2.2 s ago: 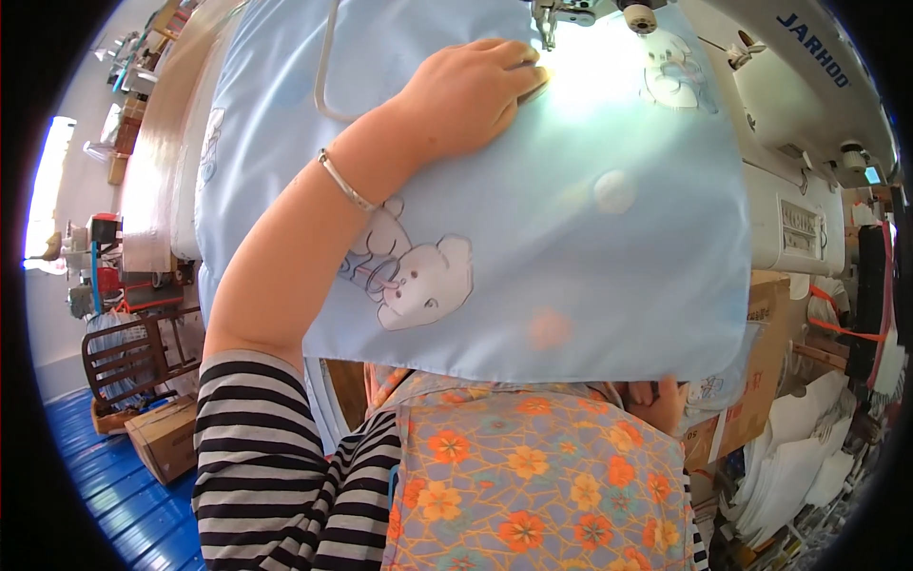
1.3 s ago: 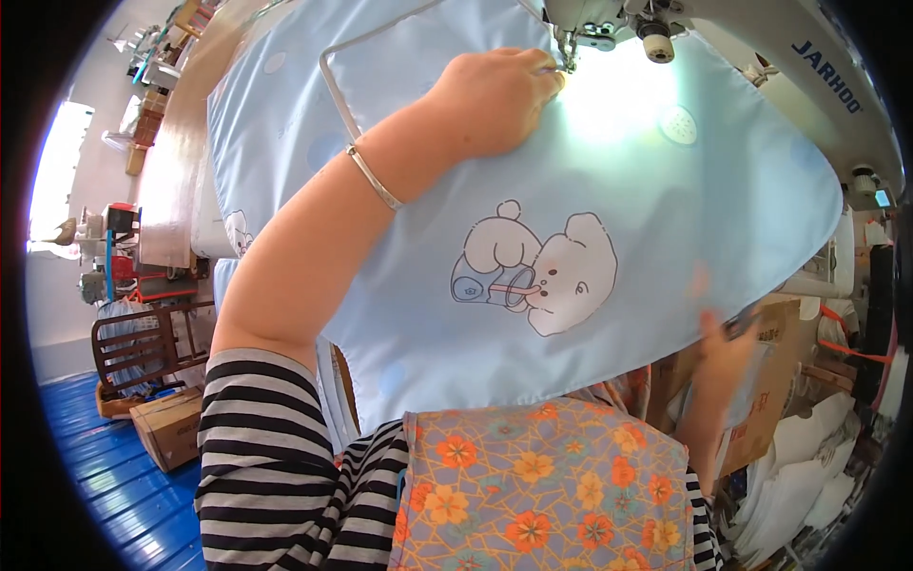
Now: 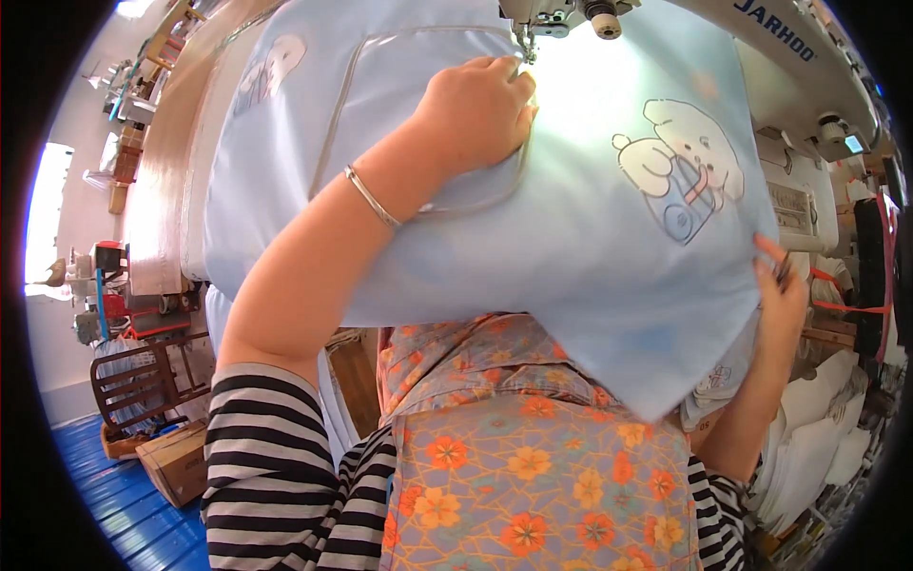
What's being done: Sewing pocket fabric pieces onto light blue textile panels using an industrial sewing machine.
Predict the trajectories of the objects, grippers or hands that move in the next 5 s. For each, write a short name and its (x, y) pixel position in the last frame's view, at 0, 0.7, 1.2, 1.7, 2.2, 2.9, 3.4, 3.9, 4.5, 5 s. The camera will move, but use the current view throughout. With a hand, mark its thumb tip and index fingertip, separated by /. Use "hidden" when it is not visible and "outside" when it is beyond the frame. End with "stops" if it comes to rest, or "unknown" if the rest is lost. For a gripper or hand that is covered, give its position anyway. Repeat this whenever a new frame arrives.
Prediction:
light blue puppy-print fabric panel: (492, 164) (493, 162) (484, 146) (495, 158) (494, 149) (474, 159) (465, 160) (472, 179) (458, 196) (462, 201)
light blue pocket piece with grey trim: (421, 114) (425, 106) (426, 78) (430, 80) (420, 56) (413, 67) (406, 69) (407, 105) (422, 106) (425, 113)
small dark thread snips: (783, 268) (733, 314) (730, 313) (727, 311) (723, 309) (704, 291) (657, 301) (752, 194) (543, 189) (561, 193)
left hand: (527, 105)/(520, 83) (522, 110)/(524, 89) (529, 112)/(525, 84) (535, 150)/(534, 106) (526, 118)/(523, 89) (519, 107)/(512, 79) (488, 87)/(508, 76) (516, 109)/(521, 91) (420, 172)/(432, 146) (315, 207)/(333, 182)
right hand: (751, 268)/(753, 239) (720, 304)/(744, 272) (697, 324)/(700, 322) (670, 325)/(680, 310) (703, 279)/(718, 264) (679, 267)/(693, 237) (617, 295)/(610, 281) (730, 189)/(720, 178) (562, 178)/(536, 156) (578, 183)/(553, 164)

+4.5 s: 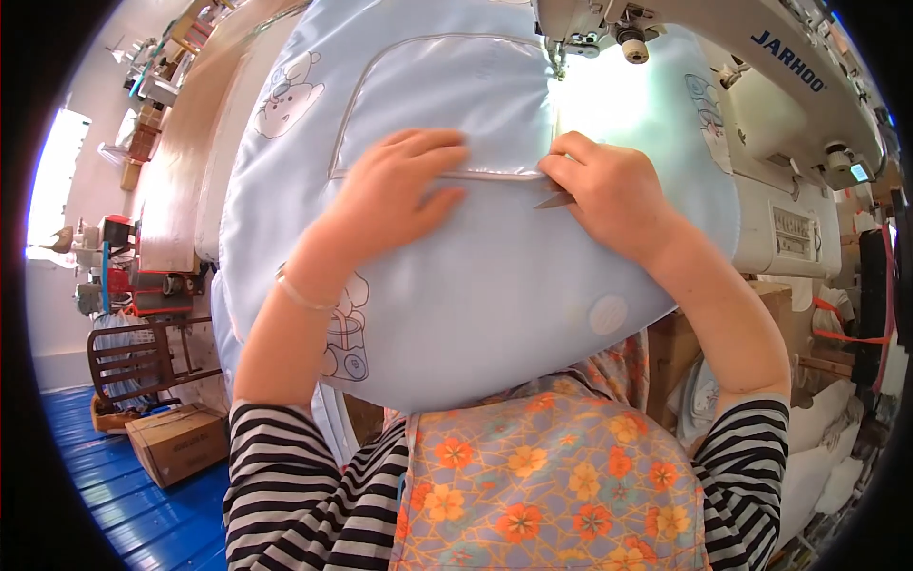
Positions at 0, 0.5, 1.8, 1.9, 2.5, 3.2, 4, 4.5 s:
light blue puppy-print fabric panel: (478, 200) (481, 205) (479, 139) (478, 139) (429, 143) (425, 126) outside hidden
light blue pocket piece with grey trim: (449, 111) (452, 118) (457, 45) (456, 43) (436, 41) (435, 29) hidden hidden
small dark thread snips: (559, 198) (576, 203) (581, 118) (582, 118) (503, 111) (452, 96) (721, 222) (710, 238)
left hand: (443, 174)/(456, 150) (336, 200)/(357, 177) (356, 94)/(370, 84) (355, 94)/(369, 84) (348, 108)/(345, 89) (383, 134)/(382, 122) (410, 11)/(405, 0) (408, 305)/(411, 294)
right hand: (578, 189)/(554, 167) (592, 195)/(570, 176) (595, 124)/(573, 100) (595, 123)/(573, 99) (508, 119)/(484, 90) (442, 108)/(447, 89) (703, 216)/(707, 195) (695, 228)/(694, 201)

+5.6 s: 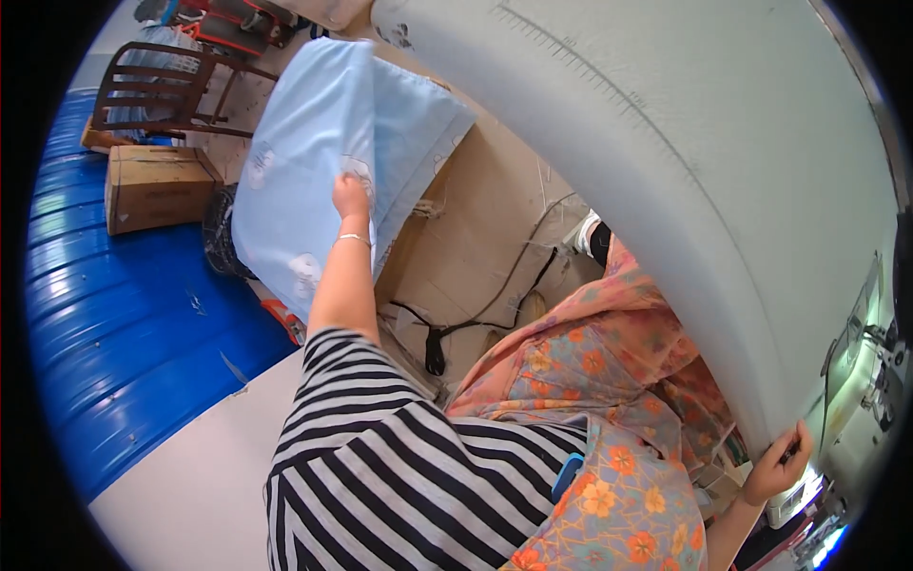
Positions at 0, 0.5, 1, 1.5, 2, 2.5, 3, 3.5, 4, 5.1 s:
light blue puppy-print fabric panel: (314, 164) (628, 140) (765, 236) (764, 323) (745, 281) (734, 265) (695, 246) (720, 278) (728, 249) (728, 249)
light blue pocket piece with grey trim and puppy print: (670, 511) (670, 511) (670, 511) (670, 511) (670, 511) (670, 511) (670, 511) (670, 511) (668, 503) (757, 462)
small dark thread snips: (790, 450) (794, 406) (787, 390) (773, 467) (747, 500) (758, 493) (766, 488) (705, 521) (653, 483) (737, 426)
left hand: (352, 169)/(354, 172) (870, 138)/(855, 130) (826, 308)/(845, 289) (817, 298)/(831, 279) outside outside outside (774, 194)/(814, 170) (739, 395)/(790, 397) (804, 359)/(837, 339)
right hand: (791, 437)/(802, 424) (793, 390)/(815, 369) (786, 391)/(805, 375) (773, 460)/(779, 459) (749, 492)/(754, 490) (766, 475)/(765, 478) (771, 474)/(789, 466) (706, 514)/(726, 507) (656, 481)/(658, 482) (741, 426)/(768, 408)

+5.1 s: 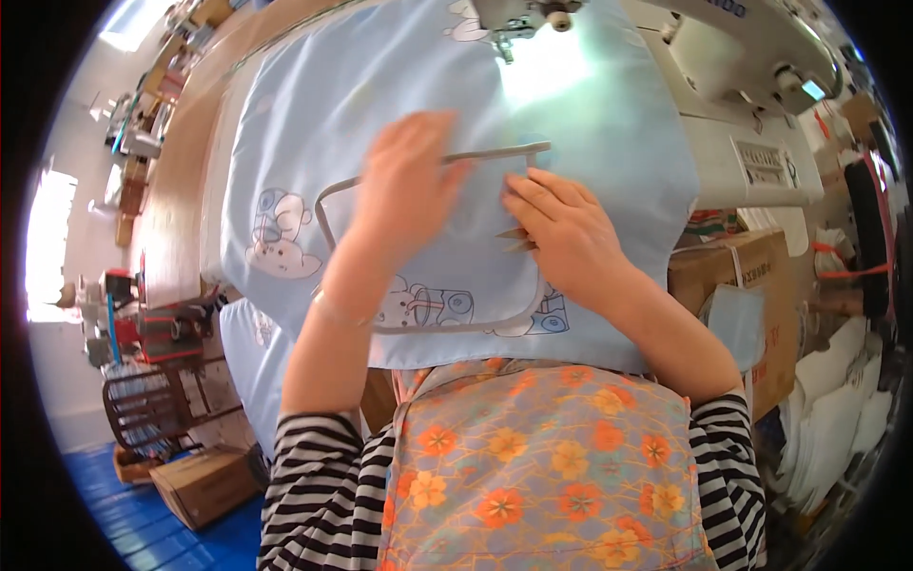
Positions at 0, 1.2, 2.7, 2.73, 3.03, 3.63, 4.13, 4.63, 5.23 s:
light blue pocket piece with grey trim and puppy print: (442, 243) (438, 249) (423, 160) (423, 159) (418, 142) (413, 129) (414, 120) (407, 113) (407, 112)
small dark thread snips: (519, 238) (569, 173) (556, 140) (556, 148) (535, 178) (530, 167) (540, 167) (535, 180) (710, 242)
left hand: (448, 158)/(437, 118) (495, 188)/(496, 176) (504, 109)/(506, 91) (504, 108)/(506, 91) (477, 115)/(481, 91) (227, 270)/(213, 272) (279, 222)/(258, 193) (360, 161)/(359, 147) (501, 153)/(515, 119)
right hand: (532, 232)/(510, 200) (537, 170)/(534, 166) (558, 129)/(537, 110) (555, 141)/(533, 120) (550, 172)/(524, 149) (547, 154)/(526, 140) (545, 158)/(523, 140) (546, 169)/(520, 150) (686, 230)/(691, 214)

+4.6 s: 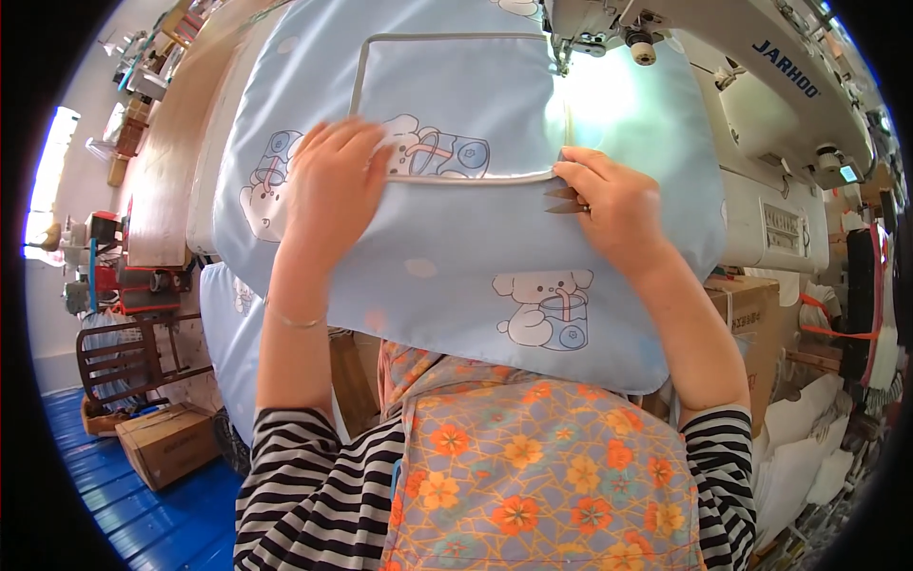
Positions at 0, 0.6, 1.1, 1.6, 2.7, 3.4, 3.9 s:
light blue puppy-print fabric panel: (478, 164) (478, 165) (488, 171) (500, 164) (504, 160) (506, 164) (500, 158)
light blue pocket piece with grey trim and puppy print: (459, 108) (451, 105) (457, 98) (447, 74) (443, 81) (439, 93) (434, 106)
small dark thread snips: (569, 201) (719, 291) (686, 340) hidden (747, 272) (680, 342) (759, 283)
left hand: (388, 147)/(389, 131) (541, 167)/(562, 134) (535, 150)/(559, 136) (529, 107)/(551, 98) (535, 101)/(547, 89) (539, 104)/(547, 88) (545, 109)/(540, 93)
right hand: (582, 191)/(561, 169) (698, 275)/(707, 261) (659, 337)/(663, 328) (632, 366)/(638, 349) (728, 255)/(747, 238) (655, 332)/(663, 325) (740, 280)/(741, 253)

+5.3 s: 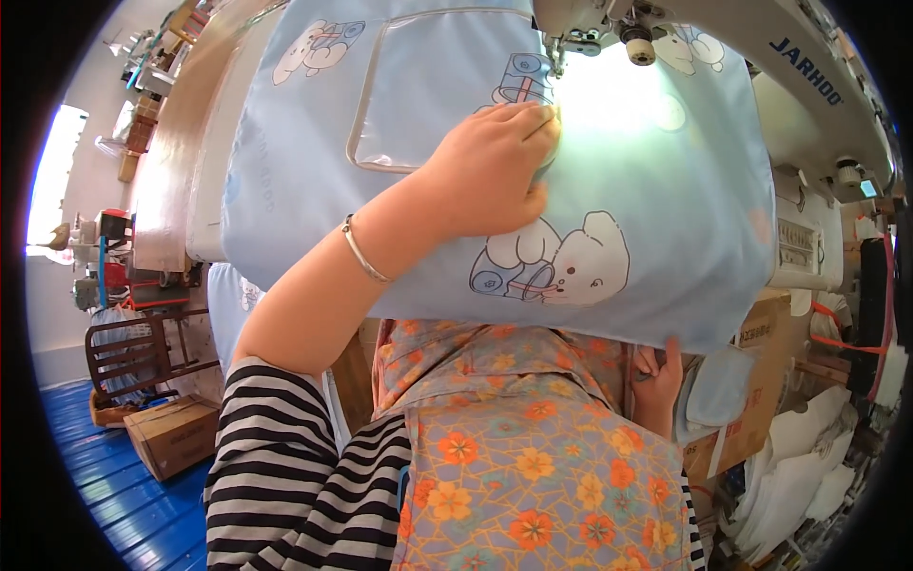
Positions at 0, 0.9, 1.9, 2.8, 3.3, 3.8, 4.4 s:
light blue puppy-print fabric panel: (499, 157) (510, 163) (496, 166) (478, 186) (503, 193) (482, 196) (475, 195)
light blue pocket piece with grey trim and puppy print: (449, 89) (450, 81) (437, 76) (425, 84) (445, 114) (448, 109) (445, 106)
small dark thread snips: (642, 374) hidden (785, 237) (716, 286) (766, 163) (565, 207) (559, 198)
left hand: (551, 167)/(554, 125) (544, 153)/(550, 118) (541, 115)/(535, 99) (519, 99)/(537, 89) (556, 127)/(555, 101) (450, 202)/(463, 173) (325, 185)/(343, 156)
right hand: (671, 335)/(670, 329) (684, 337)/(694, 325) (766, 214)/(788, 204) (687, 276)/(682, 264) (748, 156)/(741, 147) (583, 194)/(564, 175) (580, 194)/(561, 179)

